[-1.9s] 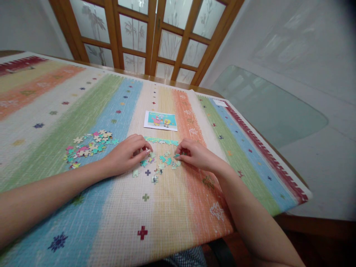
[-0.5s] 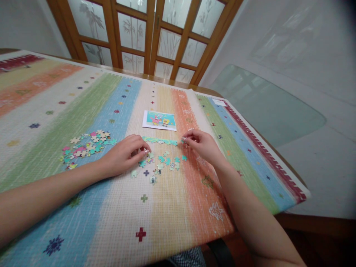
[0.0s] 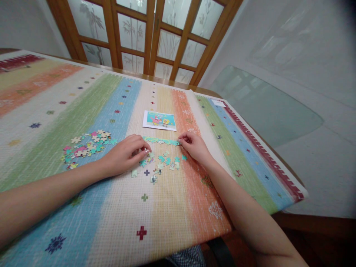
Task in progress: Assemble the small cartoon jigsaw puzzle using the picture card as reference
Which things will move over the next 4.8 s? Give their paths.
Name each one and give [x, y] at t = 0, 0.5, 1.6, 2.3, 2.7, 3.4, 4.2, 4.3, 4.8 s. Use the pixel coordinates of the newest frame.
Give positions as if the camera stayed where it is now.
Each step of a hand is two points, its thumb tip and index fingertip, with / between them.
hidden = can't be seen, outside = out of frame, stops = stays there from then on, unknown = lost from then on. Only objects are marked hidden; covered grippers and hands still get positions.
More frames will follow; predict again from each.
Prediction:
left hand: [148, 152]/[149, 153] [148, 152]/[149, 153] [149, 153]/[150, 154] [148, 153]/[149, 154] [144, 146]/[147, 143] [143, 149]/[147, 137] stops
right hand: [179, 140]/[179, 141] [179, 141]/[178, 141] [180, 144]/[178, 142] [181, 143]/[179, 144] [181, 143]/[179, 144] [183, 152]/[180, 143] [181, 152]/[176, 144] stops

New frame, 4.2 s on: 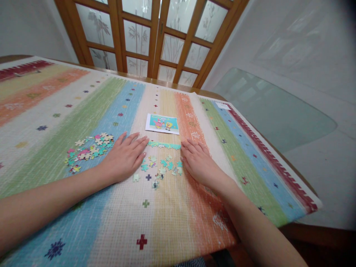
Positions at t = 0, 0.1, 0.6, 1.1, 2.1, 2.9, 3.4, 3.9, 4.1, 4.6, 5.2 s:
turquoise puzzle piece: hidden hidden hidden [188, 162] [183, 158] [180, 157] [177, 160] hidden hidden hidden hidden
right hand: [184, 156]/[179, 148] [183, 156]/[179, 148] [182, 156]/[178, 148] [193, 157]/[188, 159] [187, 161]/[185, 159] [184, 158]/[183, 156] [182, 161]/[181, 163] [181, 165]/[176, 165] [181, 164]/[174, 165] [173, 169]/[174, 165] [172, 170]/[172, 165]

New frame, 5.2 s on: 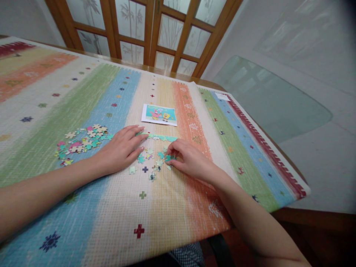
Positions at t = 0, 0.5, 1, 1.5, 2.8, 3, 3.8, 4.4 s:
turquoise edge puzzle piece: [168, 158] [178, 143] stops
left hand: [143, 148]/[147, 138] [142, 148]/[147, 138] [143, 148]/[147, 138] [143, 148]/[147, 138] [141, 142]/[144, 141] [140, 147]/[140, 146] [141, 154]/[137, 152] [142, 154]/[139, 151]
right hand: [169, 162]/[168, 157] [179, 146]/[178, 142] [177, 148]/[177, 142] [181, 148]/[177, 145] stops

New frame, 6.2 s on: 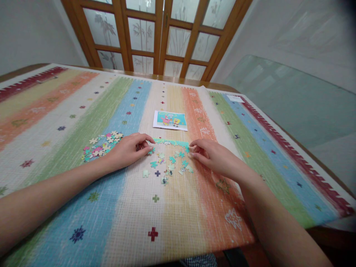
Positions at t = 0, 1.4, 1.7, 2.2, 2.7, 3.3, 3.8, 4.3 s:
turquoise patterned puzzle piece: [185, 163] [185, 163] [185, 163] [185, 163] [186, 164] [168, 158] [149, 142] [149, 143]
left hand: [151, 148]/[153, 145] [152, 150]/[157, 150] [153, 150]/[157, 151] [152, 151]/[156, 151] [152, 151]/[156, 151] [164, 159]/[163, 163] [147, 141]/[144, 143] [148, 142]/[144, 144]
right hand: [193, 153]/[190, 150] [198, 149]/[193, 149] [198, 151]/[193, 153] [190, 162]/[184, 164] [189, 164]/[189, 166] [170, 160]/[172, 164] [180, 152]/[177, 156] [179, 152]/[177, 156]

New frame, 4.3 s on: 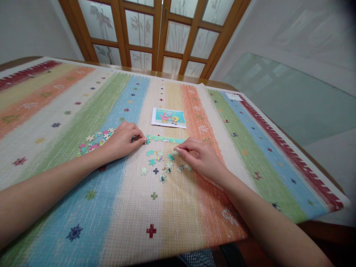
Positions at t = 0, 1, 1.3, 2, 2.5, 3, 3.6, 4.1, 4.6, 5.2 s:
left hand: [146, 140]/[142, 142] [149, 144]/[144, 140] [148, 144]/[145, 139] [141, 141]/[147, 140] [141, 139]/[147, 142] [143, 140]/[147, 142] [144, 140]/[147, 143] [139, 132]/[145, 126] [143, 137]/[149, 132] [144, 137]/[150, 133]
right hand: [178, 150]/[175, 153] [178, 151]/[175, 153] [179, 150]/[175, 154] [180, 150]/[176, 153] [183, 146]/[180, 150] [194, 138]/[190, 141] [182, 155]/[183, 153] [182, 155]/[183, 153] [184, 153]/[181, 150] [176, 159]/[171, 155]

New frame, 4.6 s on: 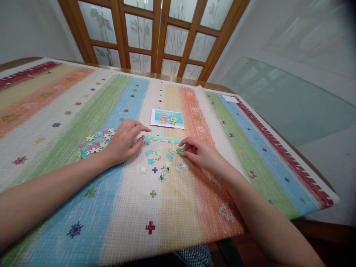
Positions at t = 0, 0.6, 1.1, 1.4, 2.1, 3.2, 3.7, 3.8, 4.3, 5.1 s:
turquoise and pale green puzzle piece: [149, 152] [149, 152] [150, 152] [148, 153] [149, 154] [146, 145] [146, 147] [146, 146] [146, 146] [145, 144]
left hand: [143, 137]/[149, 132] [143, 137]/[150, 133] [148, 154]/[152, 151] [148, 156]/[149, 152] [150, 156]/[148, 151] [144, 145]/[139, 148] [147, 152]/[140, 149] [147, 151]/[142, 146] [149, 150]/[145, 144] [149, 151]/[138, 141]
right hand: [182, 153]/[179, 149] [175, 159]/[170, 155] [174, 160]/[169, 157] [174, 159]/[170, 156] [185, 146]/[179, 143] [190, 140]/[185, 139] stops

